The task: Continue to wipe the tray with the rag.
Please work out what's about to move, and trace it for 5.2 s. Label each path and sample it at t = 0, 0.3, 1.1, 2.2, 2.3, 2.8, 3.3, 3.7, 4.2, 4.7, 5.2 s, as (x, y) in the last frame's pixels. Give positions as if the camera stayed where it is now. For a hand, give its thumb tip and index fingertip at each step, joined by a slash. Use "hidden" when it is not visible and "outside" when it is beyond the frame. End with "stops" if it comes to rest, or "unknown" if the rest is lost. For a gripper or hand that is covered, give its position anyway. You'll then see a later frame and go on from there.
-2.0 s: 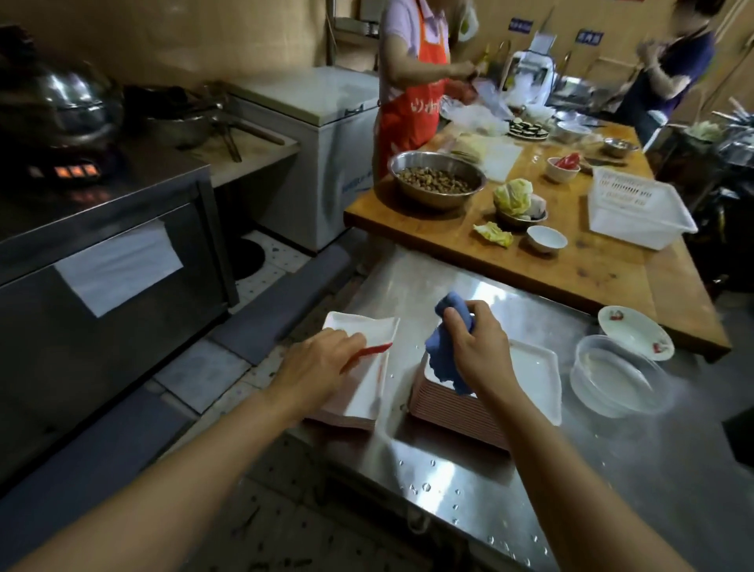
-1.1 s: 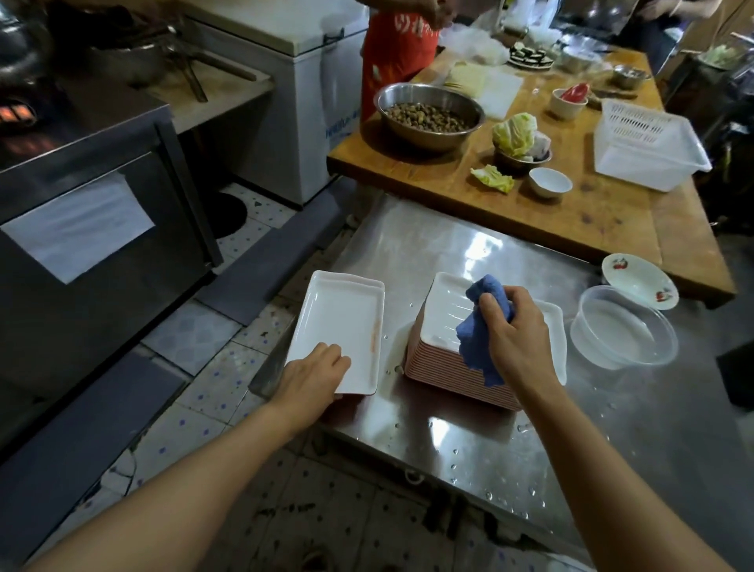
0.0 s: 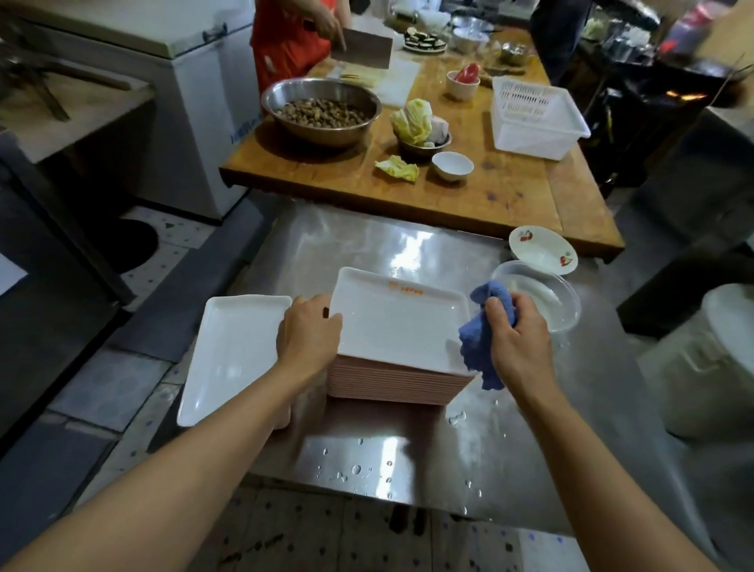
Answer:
blue rag: (483, 333) (519, 325) (622, 330) (463, 340) (445, 342) (418, 332) (343, 330) (335, 370) (383, 384) (453, 361) (393, 304)
white rectangular tray with red underside: (401, 322) (415, 316) (598, 232) (394, 351) (382, 352) (368, 346) (372, 342) (387, 351) (400, 355) (399, 348) (414, 329)
left hand: (332, 311)/(334, 314) (342, 318)/(340, 293) (512, 245)/(517, 202) (326, 362)/(320, 328) (327, 365)/(320, 335) (317, 346)/(326, 327) (317, 346)/(317, 326) (318, 351)/(338, 344) (332, 353)/(336, 331) (324, 347)/(332, 317) (323, 312)/(329, 281)
right hand: (495, 294)/(490, 292) (536, 285)/(530, 284) (650, 294)/(635, 300) (469, 307)/(466, 318) (449, 315)/(448, 319) (422, 337)/(419, 335) (347, 332)/(338, 302) (338, 365)/(320, 353) (399, 398)/(384, 388) (496, 415)/(472, 391) (403, 322)/(392, 317)

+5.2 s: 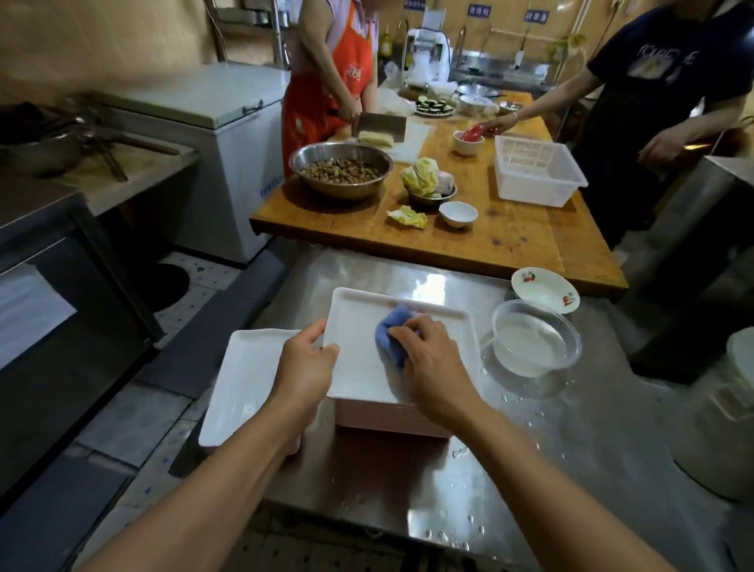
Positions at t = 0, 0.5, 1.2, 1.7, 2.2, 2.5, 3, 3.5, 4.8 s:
blue rag: (394, 334) (464, 338) (489, 309) (497, 321) (522, 316) (530, 293) (452, 234) (444, 245) (525, 309)
white rectangular tray with red underside: (402, 348) (387, 335) (391, 290) (411, 287) (454, 282) (430, 278) (407, 296) (398, 327) (460, 322)
left hand: (332, 339)/(338, 313) (317, 309)/(333, 286) (308, 289)/(320, 262) (329, 288)/(342, 275) (449, 334)/(457, 245) (444, 304)/(445, 271) (421, 285)/(418, 240) (411, 304)/(396, 260) (435, 297)/(433, 245)
right hand: (402, 350)/(393, 346) (473, 317)/(461, 303) (496, 353)/(468, 300) (490, 331)/(488, 309) (510, 318)/(501, 290) (513, 260)/(499, 246) (460, 214)/(455, 171) (450, 232)/(453, 184) (505, 312)/(503, 245)

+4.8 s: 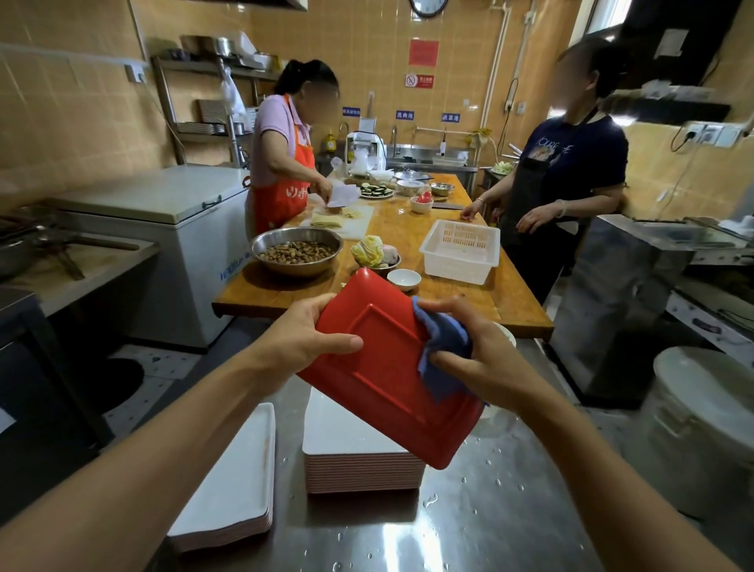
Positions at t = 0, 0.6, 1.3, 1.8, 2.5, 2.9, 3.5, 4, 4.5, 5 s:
blue rag: (438, 349) (428, 348) (401, 353) (311, 358) (331, 376) (306, 382) (322, 405) (341, 412) (362, 408) (327, 428)
white rectangular tray with red underside: (392, 366) (360, 356) (371, 340) (352, 366) (248, 404) (184, 401) (221, 469) (229, 467) (224, 458) (224, 458)
left hand: (369, 347)/(367, 309) (325, 345)/(325, 314) (325, 324)/(328, 330) (293, 351)/(308, 347) (170, 400)/(190, 392) (154, 409)/(162, 392) (192, 550)/(209, 526) (206, 564)/(222, 524) (276, 455)/(266, 447) (298, 441)/(309, 412)
right hand: (425, 353)/(415, 303) (430, 338)/(415, 302) (381, 378)/(387, 334) (306, 356)/(305, 316) (329, 370)/(323, 360) (304, 372)/(301, 364) (319, 395)/(315, 389) (336, 403)/(333, 393) (359, 401)/(355, 389) (325, 439)/(319, 433)

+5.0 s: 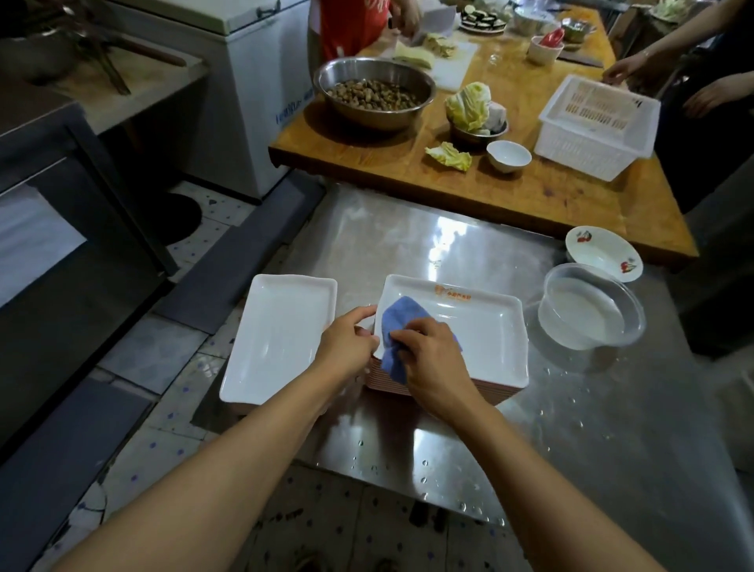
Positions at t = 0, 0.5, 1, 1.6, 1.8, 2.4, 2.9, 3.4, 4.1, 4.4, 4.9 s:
blue rag: (402, 333) (406, 299) (503, 332) (398, 337) (435, 350) (477, 337) (502, 329) (399, 300) (464, 362) (506, 371) (566, 392)
left hand: (365, 338)/(380, 307) (376, 340)/(377, 311) (373, 342)/(376, 315) (371, 338)/(377, 312) (370, 335)/(380, 313) (369, 335)/(380, 315) (370, 336)/(379, 315) (373, 337)/(379, 311) (376, 334)/(378, 311) (373, 334)/(372, 308) (435, 391)/(446, 380)
right hand: (399, 346)/(390, 336) (408, 318)/(406, 292) (498, 344)/(497, 332) (402, 370)/(384, 346) (454, 373)/(428, 356) (483, 353)/(491, 332) (506, 362)/(500, 354) (405, 323)/(399, 308) (462, 384)/(460, 366) (511, 388)/(505, 359) (576, 393)/(569, 375)

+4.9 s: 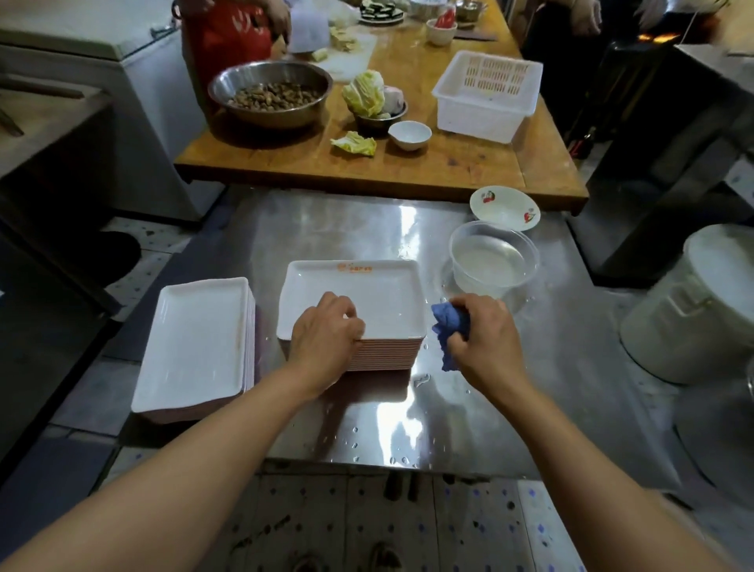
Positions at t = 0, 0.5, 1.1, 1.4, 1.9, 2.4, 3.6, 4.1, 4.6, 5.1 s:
blue rag: (450, 331) (457, 327) (383, 183) (289, 166) (386, 188) (410, 262) (438, 240) (462, 269) (300, 279) (336, 251)
white rectangular tray with red underside: (352, 300) (351, 289) (321, 259) (321, 274) (329, 259) (357, 240) (356, 248) (354, 222) (368, 234) (279, 257)
left hand: (345, 359)/(351, 346) (342, 324)/(350, 310) (281, 225)/(286, 229) (266, 229)/(273, 232) (261, 216)/(267, 214) (291, 218)/(296, 216) (311, 249)/(307, 190) (294, 224)/(285, 199) (274, 214)/(324, 232) (194, 238)/(222, 231)
right hand: (457, 330)/(451, 316) (467, 325)/(452, 313) (384, 194)/(389, 127) (294, 199)/(282, 108) (386, 190)/(414, 142) (395, 242)/(413, 215) (423, 228)/(433, 199) (444, 276)/(463, 218) (282, 301)/(289, 245) (323, 239)/(336, 190)

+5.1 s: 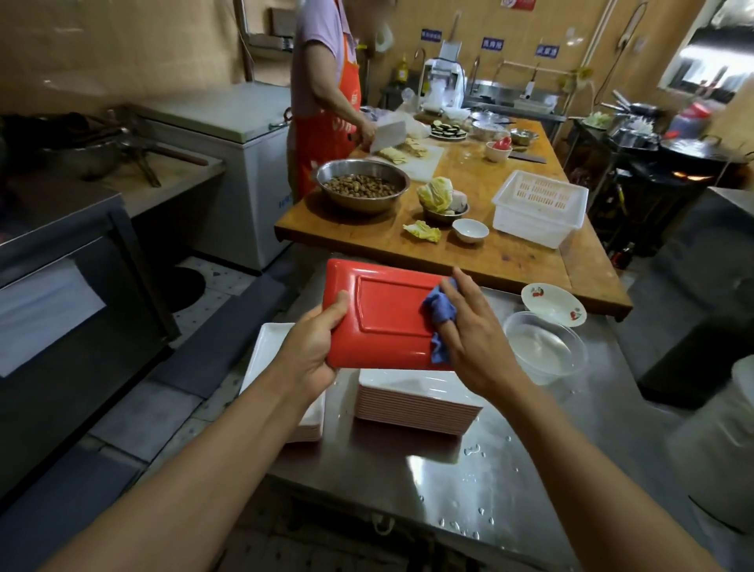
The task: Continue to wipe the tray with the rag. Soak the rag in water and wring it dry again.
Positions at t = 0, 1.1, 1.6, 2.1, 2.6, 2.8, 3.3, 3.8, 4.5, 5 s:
blue rag: (441, 317) (391, 355) (400, 365) (385, 363) (392, 377) (397, 376) (414, 370) (472, 363) (541, 362) (549, 325)
white rectangular tray with red underside: (391, 315) (278, 376) (288, 374) (283, 365) stops
left hand: (348, 292)/(362, 290) (252, 437)/(267, 416) (265, 444)/(279, 412) (352, 335)/(357, 351) (383, 345)/(380, 342) (389, 335)/(392, 334) (417, 330)/(414, 334) (438, 372)/(454, 338) (508, 368)/(532, 373) (549, 322)/(549, 339)
right hand: (438, 308)/(445, 273) (381, 335)/(391, 339) (396, 344)/(402, 346) (398, 340)/(384, 340) (418, 360)/(410, 362) (416, 373)/(418, 379) (436, 380)/(431, 366) (490, 372)/(492, 334) (569, 346)/(559, 336) (572, 330)/(567, 330)

